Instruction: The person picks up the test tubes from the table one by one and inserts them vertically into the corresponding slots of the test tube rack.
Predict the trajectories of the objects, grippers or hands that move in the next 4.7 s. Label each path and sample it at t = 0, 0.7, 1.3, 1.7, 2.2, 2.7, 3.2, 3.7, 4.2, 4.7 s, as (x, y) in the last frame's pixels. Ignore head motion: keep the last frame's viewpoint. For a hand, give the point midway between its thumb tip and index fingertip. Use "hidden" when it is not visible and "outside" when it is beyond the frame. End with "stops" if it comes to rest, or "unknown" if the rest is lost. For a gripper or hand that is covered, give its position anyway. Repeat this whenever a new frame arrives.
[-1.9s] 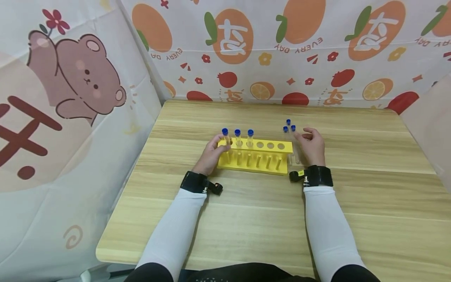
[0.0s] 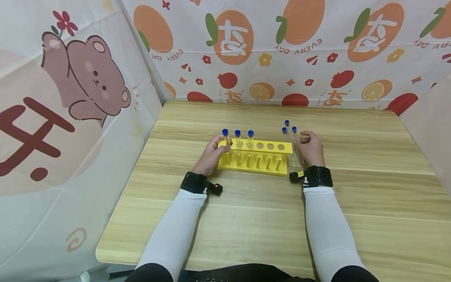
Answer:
clear test tube with blue cap: (298, 146) (297, 144) (297, 144) (298, 142) (299, 140) (301, 140) (302, 139) (301, 137) (302, 134) (303, 132)
right hand: (287, 138) (287, 140) (288, 139) (289, 138) (290, 136) (292, 134) (292, 133) (289, 132) (289, 130) (290, 127)

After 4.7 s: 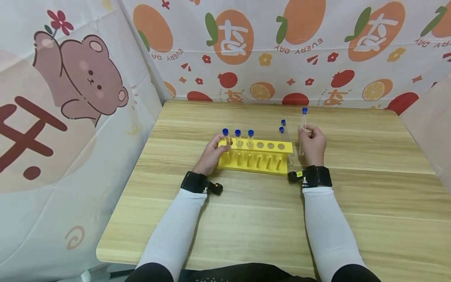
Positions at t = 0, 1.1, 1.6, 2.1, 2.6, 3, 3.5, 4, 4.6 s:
clear test tube with blue cap: (303, 132) (306, 127) (307, 124) (307, 122) (304, 122) (303, 122) (304, 118) (303, 117) (298, 119)
right hand: (290, 127) (294, 124) (296, 120) (296, 117) (291, 117) (289, 117) (292, 113) (290, 113) (286, 114)

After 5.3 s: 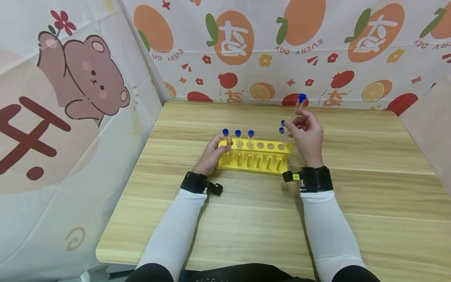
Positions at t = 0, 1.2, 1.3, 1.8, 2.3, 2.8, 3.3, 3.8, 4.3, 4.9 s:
clear test tube with blue cap: (293, 121) (287, 121) (286, 121) (282, 123) (278, 124) (272, 127) (267, 129) (263, 133) (261, 139) (261, 141)
right hand: (279, 116) (274, 117) (273, 117) (268, 118) (264, 119) (257, 121) (253, 123) (250, 126) (247, 131) (248, 132)

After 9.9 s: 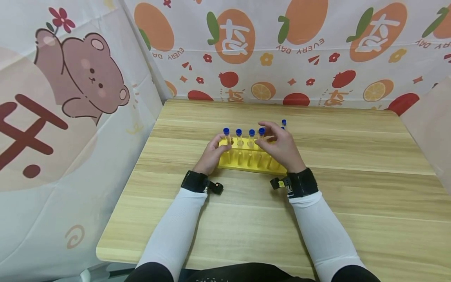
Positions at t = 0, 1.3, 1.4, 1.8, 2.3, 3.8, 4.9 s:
right hand: (245, 132) (262, 118) (266, 116) (279, 114) (286, 116) (281, 138) (283, 139)

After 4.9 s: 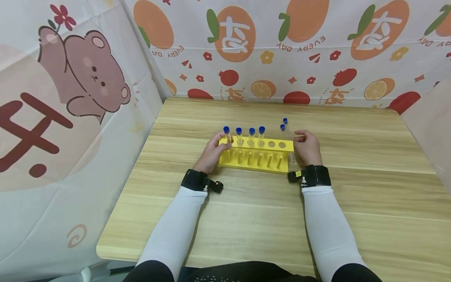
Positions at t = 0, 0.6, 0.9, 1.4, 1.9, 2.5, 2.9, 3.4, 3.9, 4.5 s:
clear test tube with blue cap: (290, 136) (291, 137) (291, 138) (295, 136) (297, 134) (300, 130) (300, 126) (302, 126) (306, 126) (311, 122)
right hand: (284, 137) (283, 139) (283, 139) (284, 138) (286, 138) (286, 137) (285, 131) (287, 125) (291, 123) (294, 120)

